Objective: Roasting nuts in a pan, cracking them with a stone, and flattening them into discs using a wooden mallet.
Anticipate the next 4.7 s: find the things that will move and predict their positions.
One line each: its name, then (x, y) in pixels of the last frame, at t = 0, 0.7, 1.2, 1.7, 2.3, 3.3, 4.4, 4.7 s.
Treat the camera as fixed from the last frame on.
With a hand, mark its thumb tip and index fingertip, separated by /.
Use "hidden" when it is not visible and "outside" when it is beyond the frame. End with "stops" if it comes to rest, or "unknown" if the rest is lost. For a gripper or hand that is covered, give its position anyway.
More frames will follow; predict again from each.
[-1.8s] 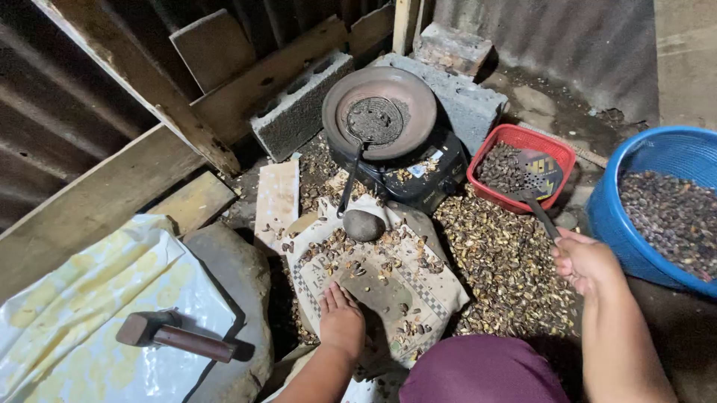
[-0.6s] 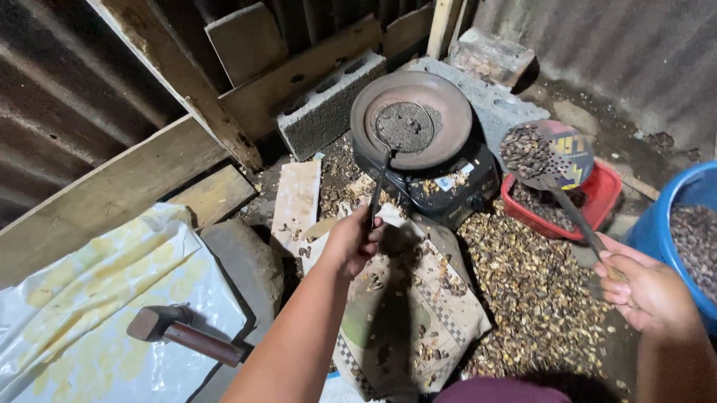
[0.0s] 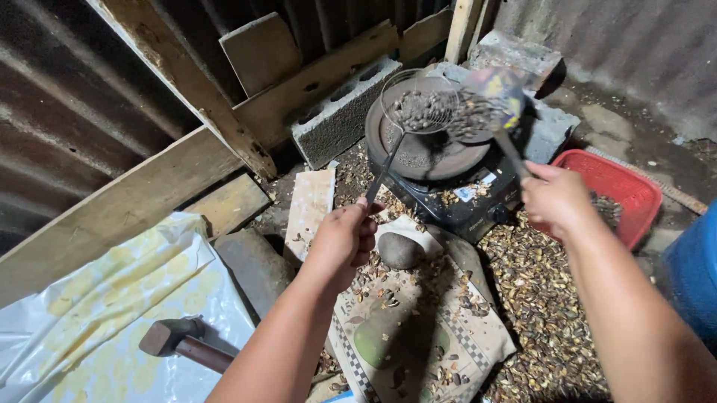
perforated metal skimmer: (494, 115) (452, 105) (449, 107) (617, 165) (597, 183) stops
wire strainer with long handle: (408, 123) (392, 112) (389, 115) (415, 148) (417, 152) (407, 153) (458, 148) (450, 145)
scoop of brown unshelled nuts: (457, 113) (401, 100) (398, 100) (418, 129) (424, 134) (408, 135) (436, 137) (433, 139)
left hand: (359, 201)/(379, 210) (338, 187)/(359, 196) (332, 189)/(355, 197) (377, 216)/(398, 221) (368, 230)/(372, 232) (399, 308)/(403, 312) (336, 259)/(331, 244) (343, 255)/(341, 240)
right hand: (526, 185)/(524, 166) (486, 185)/(483, 162) (480, 188)/(473, 168) (605, 263)/(615, 241) (353, 312)/(349, 293) (371, 207)/(373, 217) (539, 174)/(558, 172) (424, 130)/(443, 112)

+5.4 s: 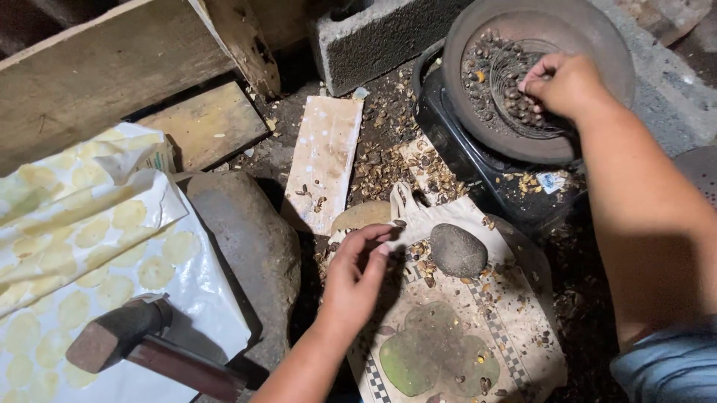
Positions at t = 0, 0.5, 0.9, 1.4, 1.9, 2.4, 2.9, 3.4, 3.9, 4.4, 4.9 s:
round grey stone: (458, 250) (454, 248) (518, 270) (481, 308) (481, 294) (477, 300) (461, 289) (450, 296) (443, 283) (445, 298) (439, 294)
left hand: (383, 254)/(387, 230) (400, 263)/(420, 266) (454, 327)/(453, 315) (433, 331)/(433, 321) (438, 310)/(436, 303) (432, 310)/(426, 304) (420, 319)/(417, 306) (424, 318)/(412, 298) (404, 325)/(403, 314) (412, 309)/(407, 303) (407, 318)/(406, 304)
right hand: (525, 89)/(528, 89) (447, 276)/(437, 238) (519, 266)/(517, 238) (471, 333)/(475, 298) (477, 320)/(483, 281) (470, 326)/(476, 288) (460, 321)/(466, 281) (445, 329)/(442, 289) (437, 310)/(442, 273) (442, 327)/(440, 295) (441, 323)/(433, 286)

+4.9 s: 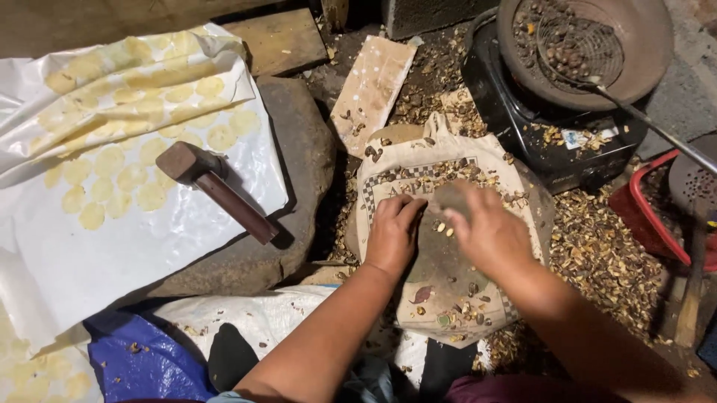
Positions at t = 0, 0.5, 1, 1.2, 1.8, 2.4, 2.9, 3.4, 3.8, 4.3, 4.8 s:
round grey stone: (453, 201) (453, 211) (440, 190) (435, 196) (441, 191) (422, 190) (423, 189) (501, 200) (503, 211) stops
left hand: (420, 214)/(422, 201) (431, 209)/(422, 201) (409, 216)/(413, 204) (415, 209)/(410, 203) (404, 217)/(409, 211) (408, 220)/(389, 190) (413, 224)/(394, 191) (410, 222)/(394, 190) (411, 223)/(400, 194) (424, 250)/(424, 246) (405, 205)/(405, 196)
right hand: (450, 213)/(450, 186) (451, 223)/(449, 191) (440, 197)/(440, 168) (429, 199)/(445, 181) (441, 200)/(447, 178) (422, 212)/(422, 179) (421, 199)/(427, 172) (488, 217)/(492, 183) (450, 216)/(457, 211) (451, 234)/(448, 229) (440, 228)/(434, 219)

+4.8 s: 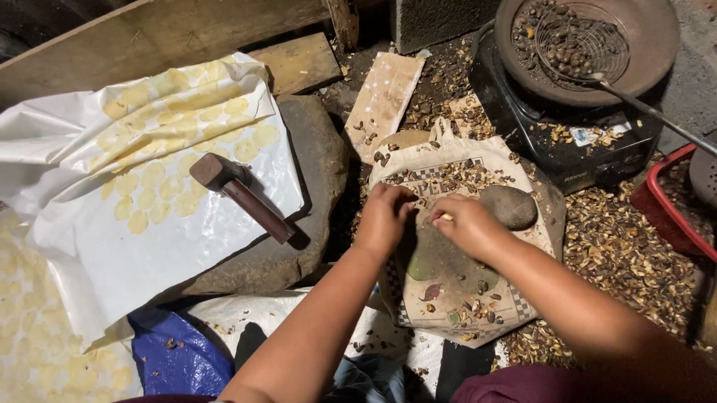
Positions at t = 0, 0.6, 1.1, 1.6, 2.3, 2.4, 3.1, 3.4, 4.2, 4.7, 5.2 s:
mallet with brown handle: (234, 189) (234, 189) (234, 189) (272, 190) (282, 150) (281, 142) (274, 162) (274, 136) (265, 172) (258, 155) (269, 186)
handful of pale nut kernels: (444, 217) (423, 222) (303, 201) (204, 183) hidden hidden hidden hidden hidden hidden hidden
left hand: (410, 209)/(409, 201) (415, 206)/(430, 208) (135, 113)/(161, 106) (232, 182)/(237, 174) (209, 179)/(209, 171) (210, 177)/(211, 171) (227, 172)/(210, 155) (205, 179)/(202, 171) (191, 182)/(189, 177) (224, 185)/(228, 171) (182, 185)/(176, 177)
right hand: (443, 229)/(437, 221) (440, 224)/(437, 215) (263, 192)/(270, 180) (258, 206)/(286, 199) (268, 171)/(301, 166) (267, 159)/(299, 157) (255, 179)/(286, 181) (257, 160)/(292, 157) (256, 191)/(283, 185) (245, 180)/(275, 180) (262, 197)/(293, 185)

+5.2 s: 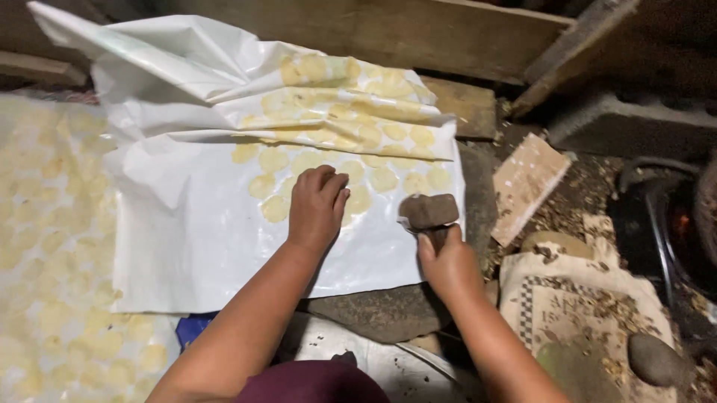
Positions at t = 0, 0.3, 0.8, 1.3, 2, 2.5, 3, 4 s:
mallet with brown handle: (432, 221) (448, 190) (480, 179) (429, 201) (399, 209) (392, 198) (382, 212) (398, 211)
left hand: (352, 185)/(350, 173) (333, 185)/(331, 180) (383, 198)/(382, 192) (312, 206)/(319, 195) (356, 202)/(353, 176) (342, 219)/(321, 187) (342, 222)/(320, 188) (350, 223)/(360, 173)
right hand: (428, 232)/(453, 228) (431, 215)/(458, 217) (444, 204)/(453, 212) (414, 224)/(435, 227) (397, 230)/(423, 228) (388, 217)/(414, 211) (394, 217)/(387, 223) outside

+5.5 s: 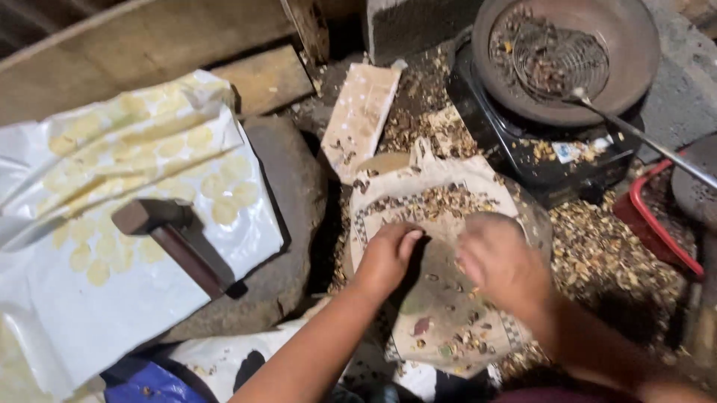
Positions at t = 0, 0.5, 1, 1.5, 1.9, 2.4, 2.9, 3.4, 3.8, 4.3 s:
round grey stone: (491, 232) (487, 234) (457, 231) (445, 226) (441, 237) (444, 249) (426, 227) (433, 234) (441, 222) (440, 235)
left hand: (420, 236)/(418, 235) (436, 247)/(432, 238) (418, 244)/(415, 236) (411, 250)/(412, 234) (411, 245)/(410, 232) (418, 243)/(421, 236) (409, 242)/(407, 229) (418, 246)/(413, 234) (404, 242)/(403, 233) (418, 242)/(410, 232)
right hand: (457, 262)/(459, 247) (476, 248)/(479, 217) (445, 235)/(455, 208) (432, 242)/(433, 214) (435, 246)/(434, 218) (437, 258)/(434, 228) (421, 239)/(417, 210) (430, 247)/(431, 216) (431, 233)/(439, 208) (433, 248)/(438, 216)

